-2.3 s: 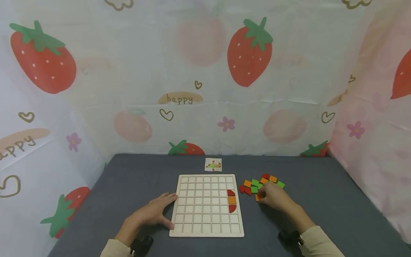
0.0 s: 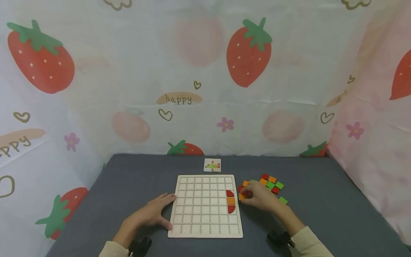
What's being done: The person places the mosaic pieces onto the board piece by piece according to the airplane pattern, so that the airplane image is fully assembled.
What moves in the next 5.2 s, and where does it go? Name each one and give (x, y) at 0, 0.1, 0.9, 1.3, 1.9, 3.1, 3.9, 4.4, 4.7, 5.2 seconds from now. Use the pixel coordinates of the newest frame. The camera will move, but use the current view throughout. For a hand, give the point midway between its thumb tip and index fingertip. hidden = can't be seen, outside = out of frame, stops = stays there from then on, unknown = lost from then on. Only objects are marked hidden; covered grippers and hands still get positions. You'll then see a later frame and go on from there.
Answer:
orange square tile: (242, 197) (239, 197) (226, 199) (223, 201) stops
right hand: (237, 193) (233, 193) (221, 195) (218, 196) (218, 196) (220, 194) (236, 186) (245, 181) (244, 179) (240, 179)

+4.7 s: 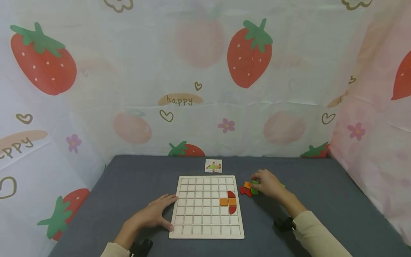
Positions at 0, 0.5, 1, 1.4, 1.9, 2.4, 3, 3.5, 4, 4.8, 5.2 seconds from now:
orange square tile: (248, 185) (248, 185) (246, 184) (247, 184) (246, 184) (245, 183) (243, 186) (239, 188) (233, 193) (224, 203) (224, 207)
right hand: (245, 180) (241, 180) (240, 181) (239, 181) (240, 181) (238, 179) (236, 181) (232, 184) (227, 190) (219, 198) (217, 202)

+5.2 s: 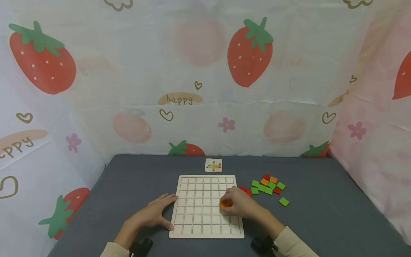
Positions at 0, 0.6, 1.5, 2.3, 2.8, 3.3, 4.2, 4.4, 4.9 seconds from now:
right hand: (217, 201) (218, 204) (218, 204) (231, 196) (248, 191) (265, 190) (274, 197) stops

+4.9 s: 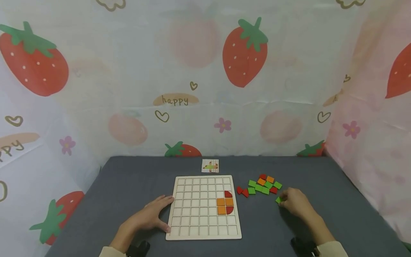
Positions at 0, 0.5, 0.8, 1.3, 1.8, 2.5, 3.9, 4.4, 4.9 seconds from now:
green square tile: (279, 201) (279, 201) (279, 201) (279, 201) (276, 195) (264, 190) (220, 195) (214, 200) (212, 202)
right hand: (272, 198) (271, 197) (272, 197) (272, 197) (268, 192) (251, 186) (217, 191) (210, 196) (209, 197)

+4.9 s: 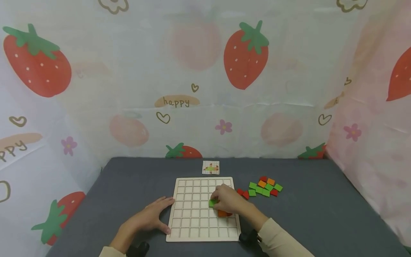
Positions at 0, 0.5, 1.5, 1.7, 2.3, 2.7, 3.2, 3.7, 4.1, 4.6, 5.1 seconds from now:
right hand: (209, 199) (209, 199) (225, 188) (228, 187) (250, 179) (261, 176) (268, 179) (270, 182) stops

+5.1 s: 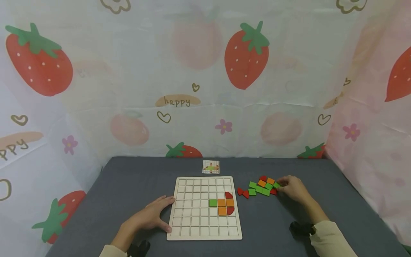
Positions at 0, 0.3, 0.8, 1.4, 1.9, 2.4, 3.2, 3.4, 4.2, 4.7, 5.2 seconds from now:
green square tile: (277, 185) (273, 185) (266, 185) (256, 187) (244, 190) (234, 194) (219, 204) (216, 206) (213, 211) stops
right hand: (269, 182) (265, 182) (259, 181) (250, 182) (239, 186) (229, 191) (215, 198) (213, 200) (210, 206) stops

